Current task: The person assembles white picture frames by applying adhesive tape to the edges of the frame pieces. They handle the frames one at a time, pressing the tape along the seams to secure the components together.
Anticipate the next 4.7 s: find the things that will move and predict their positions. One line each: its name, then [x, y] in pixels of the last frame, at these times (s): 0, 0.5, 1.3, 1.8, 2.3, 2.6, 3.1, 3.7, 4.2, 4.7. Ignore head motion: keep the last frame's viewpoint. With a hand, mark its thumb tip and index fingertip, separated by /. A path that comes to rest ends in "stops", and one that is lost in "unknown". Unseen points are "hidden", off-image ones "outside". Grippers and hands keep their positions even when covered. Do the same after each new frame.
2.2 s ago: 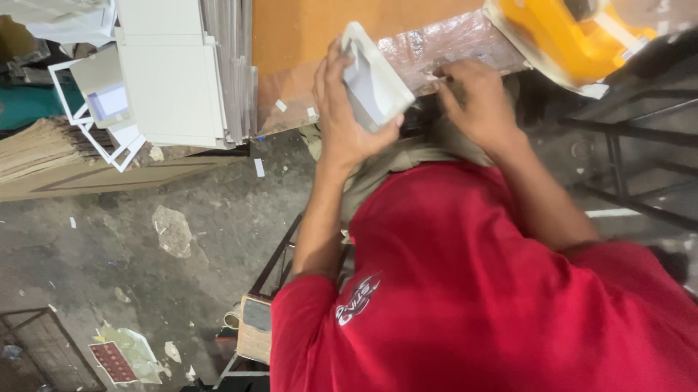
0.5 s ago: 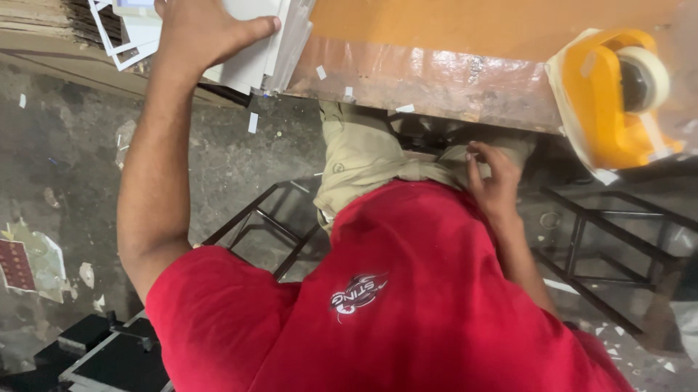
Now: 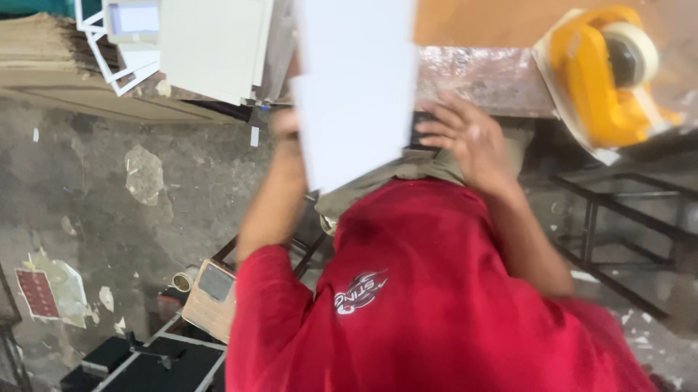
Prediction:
white cardboard frame piece with window: [356, 71] [415, 36] [426, 98] [414, 70] [390, 78] [391, 79] [390, 78] [390, 79] [388, 81] [394, 81]
left hand: [304, 89]/[345, 65] [388, 64]/[382, 43] [434, 77]/[432, 46] [391, 47]/[399, 34] [382, 30]/[381, 26] [382, 29]/[382, 28] [385, 29]/[384, 26] [386, 29]/[385, 28] [386, 31]/[384, 31] [395, 32]/[392, 28]
right hand: [454, 124]/[445, 103] [453, 69]/[458, 40] [501, 62]/[498, 54] [552, 77]/[561, 61] [657, 124]/[664, 117] [662, 127]/[660, 117] [660, 136]/[665, 134] [664, 144]/[661, 139] [650, 145]/[653, 151] [683, 150]/[688, 158]

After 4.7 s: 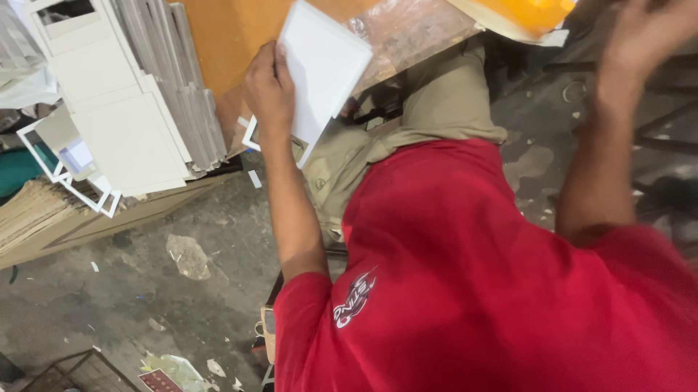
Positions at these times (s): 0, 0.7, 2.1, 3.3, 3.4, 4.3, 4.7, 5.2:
white cardboard frame piece with window: [313, 85] [328, 72] [340, 70] [348, 100] [347, 98] [346, 91] [350, 84] [352, 84]
left hand: [281, 47]/[278, 44] [316, 69]/[316, 48] [320, 79]/[321, 61] [338, 24]/[339, 15] [338, 24]/[340, 12] [298, 23]/[298, 11] [289, 30]/[288, 19] [291, 31]/[292, 21]
right hand: outside [382, 29]/[380, 28] [386, 48]/[398, 36] [360, 27]/[358, 16] [358, 27]/[354, 15] [391, 6]/outside outside outside

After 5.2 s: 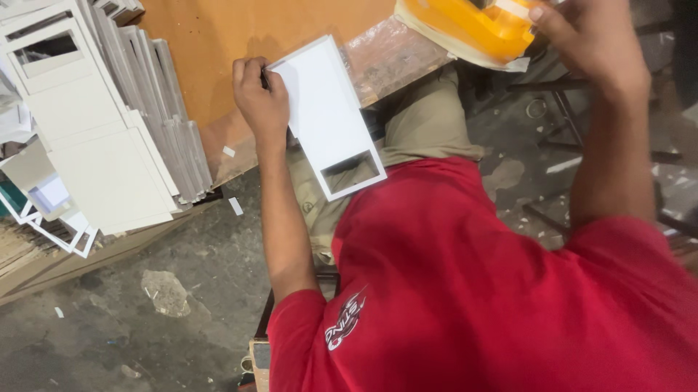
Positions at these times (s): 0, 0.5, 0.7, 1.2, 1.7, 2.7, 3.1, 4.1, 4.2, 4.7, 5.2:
white cardboard frame piece with window: [327, 118] [322, 118] [322, 117] [322, 117] [318, 111] [332, 98] [332, 109] [323, 122] [322, 124] [310, 113] [332, 120]
short strip of masking tape: hidden hidden hidden [537, 19] [484, 42] [370, 91] [372, 103] [370, 113] [370, 115] [351, 90] hidden
left hand: [265, 72]/[266, 63] [265, 72]/[264, 63] [265, 71]/[264, 64] [264, 72]/[264, 63] [263, 69]/[260, 58] [341, 99]/[338, 106] [344, 107]/[342, 123] [344, 116]/[341, 136] [345, 119]/[343, 136] [317, 104]/[321, 107] [279, 68]/[277, 66]
right hand: [538, 12]/[542, 0] [539, 9]/outside [541, 7]/outside [548, 22]/[560, 10] [571, 18]/outside [387, 84]/[379, 51] [389, 98]/[376, 59] [385, 110]/[369, 72] [384, 112]/[369, 74] [376, 61]/[383, 36] [308, 67]/[306, 55]

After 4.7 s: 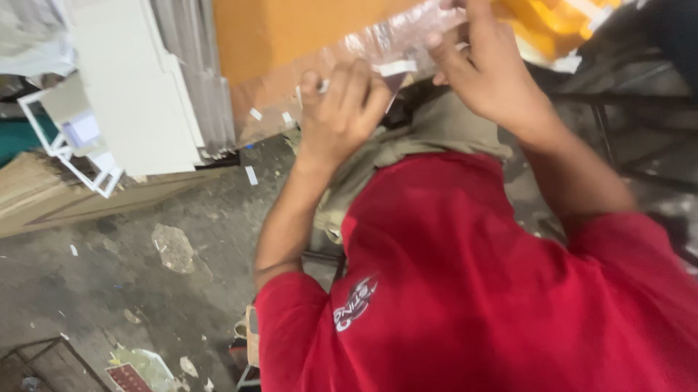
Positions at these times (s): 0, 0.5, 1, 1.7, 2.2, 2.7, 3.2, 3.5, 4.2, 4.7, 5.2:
white cardboard frame piece with window: [354, 85] [369, 101] [367, 104] [366, 106] [359, 102] [366, 96] [366, 95] [367, 94] [367, 86] [328, 67] [336, 82]
short strip of masking tape: hidden hidden hidden hidden hidden hidden hidden [607, 12] [687, 9] [448, 36] [406, 15]
left hand: [363, 77]/[367, 80] [326, 40]/[324, 38] [332, 46]/[339, 25] [338, 32]/[336, 30] [305, 54]/[305, 50] [302, 50]/[300, 47] [303, 50]/[301, 47] [302, 47]/[301, 45] [322, 57]/[328, 39] [294, 65]/[287, 41] [304, 64]/[299, 51]
right hand: [430, 42]/[441, 17] [355, 43]/[355, 30] [354, 43]/[355, 33] [349, 44]/[352, 40] [400, 81]/[400, 71] [596, 13]/[603, 12] [619, 13]/[626, 4] [620, 16]/[613, 19] [673, 13]/[674, 10] [400, 91]/[461, 30] [358, 57]/[386, 1]

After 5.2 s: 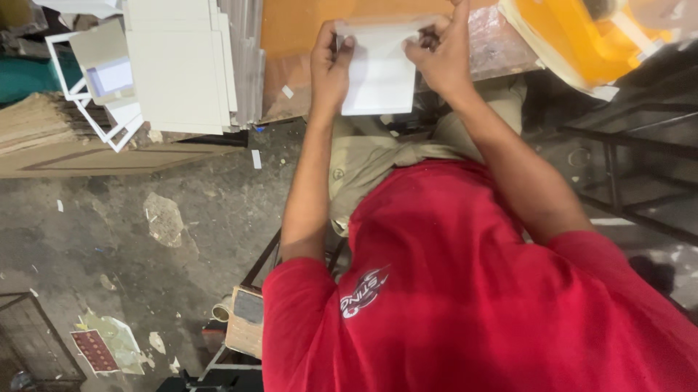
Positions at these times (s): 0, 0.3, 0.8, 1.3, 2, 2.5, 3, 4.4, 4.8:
white cardboard frame piece with window: [380, 63] [384, 56] [400, 52] [394, 64] [410, 77] [417, 80] [385, 76] [405, 61] [396, 67]
short strip of masking tape: [468, 7] outside [429, 20] [409, 52] [418, 54] [423, 56] hidden hidden hidden
left hand: [353, 37]/[351, 23] [357, 54]/[344, 24] [331, 52]/[341, 36] [381, 62]/[387, 46] [400, 69]/[401, 58] [407, 74]/[405, 64] [413, 86]/[408, 87] [369, 42]/[367, 34] [372, 41]/[374, 40]
right hand: [406, 43]/outside [408, 44]/outside [521, 110]/[492, 46] [423, 47]/[415, 51] [426, 49]/[428, 53] [428, 52]/[432, 54] [429, 65]/[433, 62] [423, 85]/[422, 53] [421, 75]/[417, 46]

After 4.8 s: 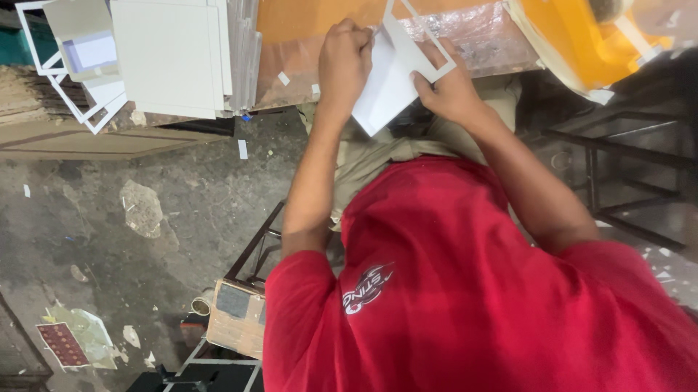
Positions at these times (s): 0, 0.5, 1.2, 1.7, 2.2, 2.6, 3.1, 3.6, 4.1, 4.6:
white cardboard frame piece with window: [393, 65] [386, 72] [382, 77] [389, 66] [393, 58] [397, 54] [399, 53] [397, 51] [390, 56] [418, 104]
short strip of masking tape: hidden hidden hidden hidden hidden [653, 54] [643, 68] [642, 84] [643, 93] [470, 73]
left hand: [369, 38]/[371, 37] [374, 41]/[376, 26] [361, 37]/[367, 29] [359, 33]/[359, 29] [359, 28]/[361, 18] [361, 27]/[363, 15] [363, 22]/[364, 12] [361, 24]/[364, 12] [357, 22]/[357, 8] [392, 64]/[377, 52]
right hand: [417, 75]/[414, 45] [414, 79]/[413, 60] [420, 106]/[427, 55] [648, 54]/[653, 43] [646, 53]/[662, 45] [655, 59]/[664, 55] [650, 61]/[645, 66] [642, 84]/[638, 86] [632, 102]/[659, 94] [489, 71]/[495, 24]

